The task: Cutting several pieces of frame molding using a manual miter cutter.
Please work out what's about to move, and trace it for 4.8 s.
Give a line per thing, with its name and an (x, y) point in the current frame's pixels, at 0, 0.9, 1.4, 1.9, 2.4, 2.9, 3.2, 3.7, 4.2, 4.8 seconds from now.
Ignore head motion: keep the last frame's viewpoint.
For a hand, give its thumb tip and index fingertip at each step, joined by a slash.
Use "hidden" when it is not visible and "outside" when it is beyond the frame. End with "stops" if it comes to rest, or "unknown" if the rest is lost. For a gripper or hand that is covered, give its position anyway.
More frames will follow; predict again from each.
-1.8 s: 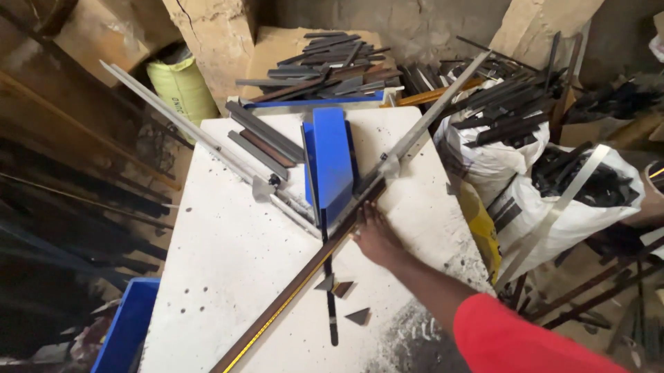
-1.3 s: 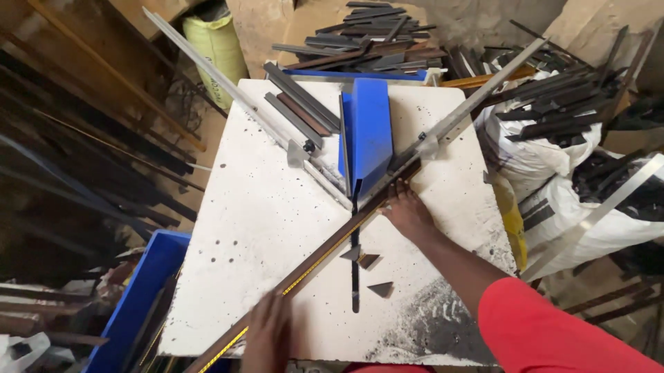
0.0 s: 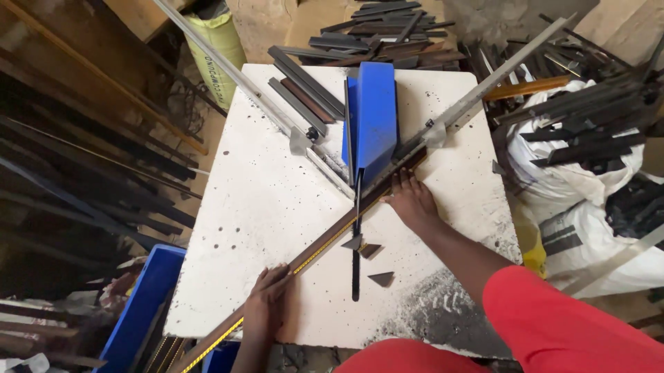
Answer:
long brown molding strip with gold trim: (299, 264) (325, 278) (333, 247) (306, 256) (281, 286) (339, 260) (335, 244) (310, 249) (283, 275) (329, 257)
short brown mitered molding piece: hidden hidden hidden hidden (397, 216) (426, 249) stops
short brown mitered molding piece: hidden hidden hidden hidden hidden hidden hidden hidden (403, 182) (419, 240)
left hand: (281, 288)/(289, 271) (348, 287)/(347, 260) (279, 307)/(282, 287) (279, 290)/(287, 268) (277, 297)/(287, 275) (341, 278)/(351, 259) (279, 311)/(280, 291) (278, 290)/(287, 264) (281, 284)/(289, 265) (338, 264)/(344, 250)
right hand: (382, 199)/(397, 172) (380, 250)/(384, 226) (400, 199)/(411, 175) (388, 194)/(410, 166) (392, 232)/(397, 203) (373, 243)/(383, 215) (389, 208)/(400, 183) (385, 196)/(403, 172) (388, 208)/(401, 180) (378, 231)/(391, 206)

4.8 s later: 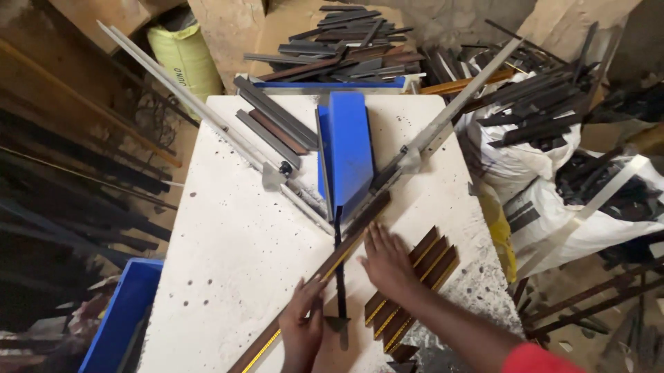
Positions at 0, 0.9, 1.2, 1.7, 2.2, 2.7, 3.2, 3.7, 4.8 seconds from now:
long brown molding strip with gold trim: (308, 290) (285, 287) (285, 289) (270, 314) (272, 313) (300, 298) (308, 277) (281, 289) (317, 274)
short brown mitered molding piece: hidden hidden hidden (373, 210) (376, 233) (402, 292) stops
left hand: (318, 298)/(324, 282) (257, 330)/(261, 309) (257, 330)/(260, 312) (258, 336)/(262, 317) (259, 335)/(260, 315) (309, 297)/(313, 281) (259, 340)/(256, 324) (256, 326)/(258, 311) (306, 295)/(313, 277)
right hand: (358, 255)/(370, 227) (358, 220)/(379, 188) (362, 220)/(377, 191) (354, 241)/(359, 210) (365, 248)/(354, 229) (351, 274)/(358, 241) (367, 227)/(375, 199) (359, 217)/(381, 181) (363, 243)/(374, 215)

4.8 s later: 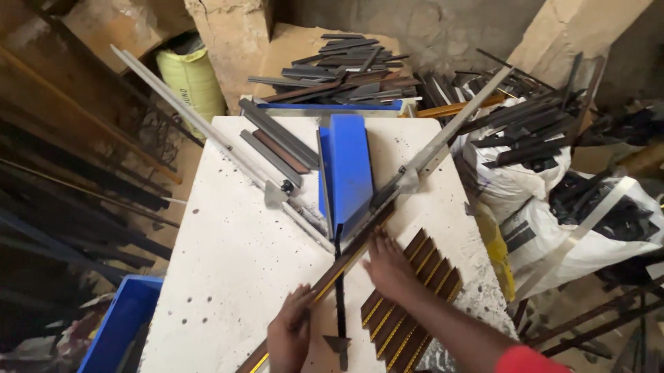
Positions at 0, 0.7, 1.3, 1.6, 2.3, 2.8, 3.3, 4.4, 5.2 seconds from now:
long brown molding strip with gold trim: (316, 290) (279, 310) (248, 352) (295, 331) (300, 299) (280, 305) (266, 340) (299, 295) (277, 329)
short brown mitered molding piece: hidden hidden (365, 288) (389, 307) stops
short brown mitered molding piece: hidden hidden hidden hidden hidden hidden (383, 272) (389, 290) (389, 290)
left hand: (305, 311)/(312, 293) (254, 348)/(264, 319) (263, 351)/(271, 326) (315, 315)/(320, 301) (260, 361)/(268, 334) (261, 330)/(267, 315) (274, 337)/(283, 320) (262, 341)/(272, 318) (276, 334)/(284, 317)
right hand: (362, 259)/(372, 232) (356, 236)/(378, 210) (367, 268)/(371, 241) (357, 293)/(365, 262) (363, 243)/(381, 211) (360, 229)/(382, 213) (371, 273)/(377, 251) (361, 239)/(381, 220) (370, 269)/(376, 245)

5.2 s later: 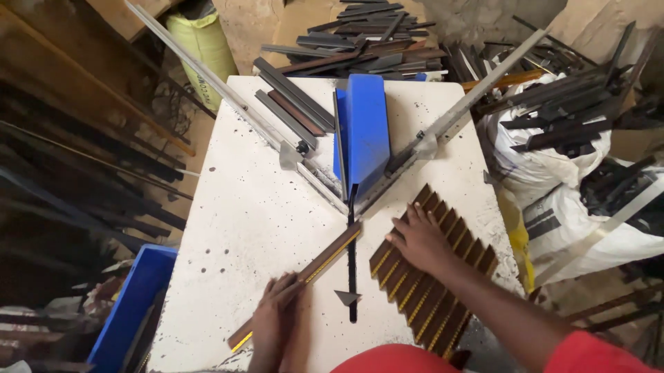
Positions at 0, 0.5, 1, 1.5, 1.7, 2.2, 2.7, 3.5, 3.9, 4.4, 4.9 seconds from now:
long brown molding strip with gold trim: (296, 286) (366, 218) (367, 211) (369, 215) (368, 218) (335, 264) (334, 283) stops
short brown mitered molding piece: hidden hidden hidden hidden hidden (391, 210) (311, 231) (330, 211) (322, 201) (322, 193) (323, 186)
left hand: (293, 295)/(301, 279) (293, 264)/(294, 253) (253, 293)/(248, 283) (252, 291)/(249, 280) (252, 291)/(249, 279) (311, 288)/(309, 262) (328, 239)/(307, 220) (337, 222)/(315, 185) (335, 214)/(314, 180) stops
right hand: (384, 238)/(391, 216) (377, 223)/(386, 203) (377, 215)/(393, 187) (377, 214)/(398, 195) (378, 216)/(395, 195) (430, 194)/(418, 182) (361, 252)/(360, 231) (469, 269)/(467, 251) (479, 272)/(474, 253) (436, 147)/(439, 141) (421, 140)/(428, 134)

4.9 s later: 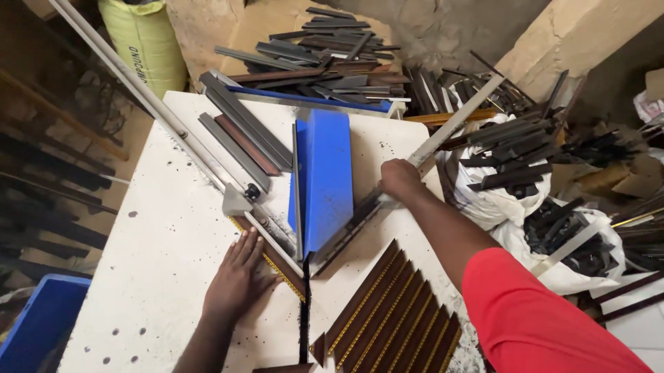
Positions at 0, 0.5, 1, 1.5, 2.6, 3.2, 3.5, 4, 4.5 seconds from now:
short brown mitered molding piece: (368, 306) (368, 306) (368, 306) (368, 306) (368, 306) (368, 306) (358, 296) (328, 287) (262, 287)
short brown mitered molding piece: (359, 293) (359, 293) (359, 293) (355, 302) (257, 269) (235, 272) (226, 297) outside hidden
short brown mitered molding piece: (269, 258) (269, 254) (262, 259) outside hidden hidden hidden hidden hidden
left hand: (281, 279)/(261, 235) (281, 278)/(261, 232) (281, 278)/(260, 236) (251, 299)/(247, 275) (256, 260)/(258, 230) (272, 253)/(253, 216) (269, 256)/(250, 218) (186, 362)/(181, 340) (274, 279)/(256, 256)
right hand: (382, 184)/(390, 178) (377, 180)/(390, 181) (377, 176)/(378, 176) (384, 273)/(371, 256) (426, 318)/(422, 309) (429, 316)/(426, 301) (389, 269)/(373, 252) (369, 289)/(369, 278) (376, 337)/(370, 321)

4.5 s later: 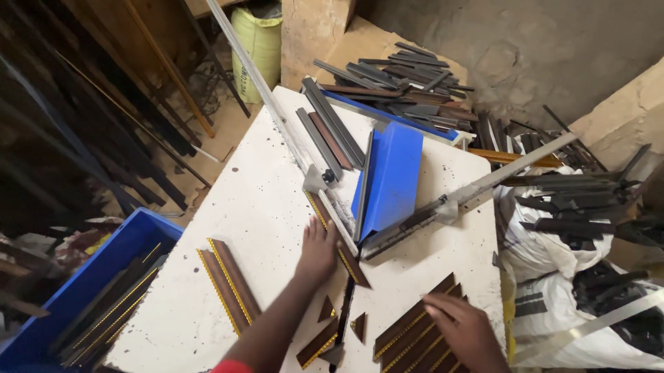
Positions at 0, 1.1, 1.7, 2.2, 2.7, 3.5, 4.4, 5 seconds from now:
short brown mitered molding piece: (419, 331) (419, 331) (419, 331) (419, 331) (419, 331) (410, 288) (338, 226) (330, 221)
short brown mitered molding piece: (414, 314) (411, 293) (335, 261) (336, 234) (339, 215) (251, 285) (247, 281) (247, 281)
short brown mitered molding piece: (338, 239) (320, 216) (236, 288) stops
left hand: (340, 244)/(329, 221) (333, 240)/(323, 199) (315, 285)/(309, 256) (320, 235)/(324, 213) (339, 225)/(330, 191) (264, 292)/(263, 269) (337, 238)/(330, 201) (336, 240)/(325, 198)
right hand: (429, 309)/(424, 296) (446, 280)/(431, 262) (380, 283)/(377, 273) (453, 345)/(452, 334) (472, 323)/(474, 309) (445, 286)/(446, 277) (473, 332)/(472, 319) (453, 308)/(441, 286)

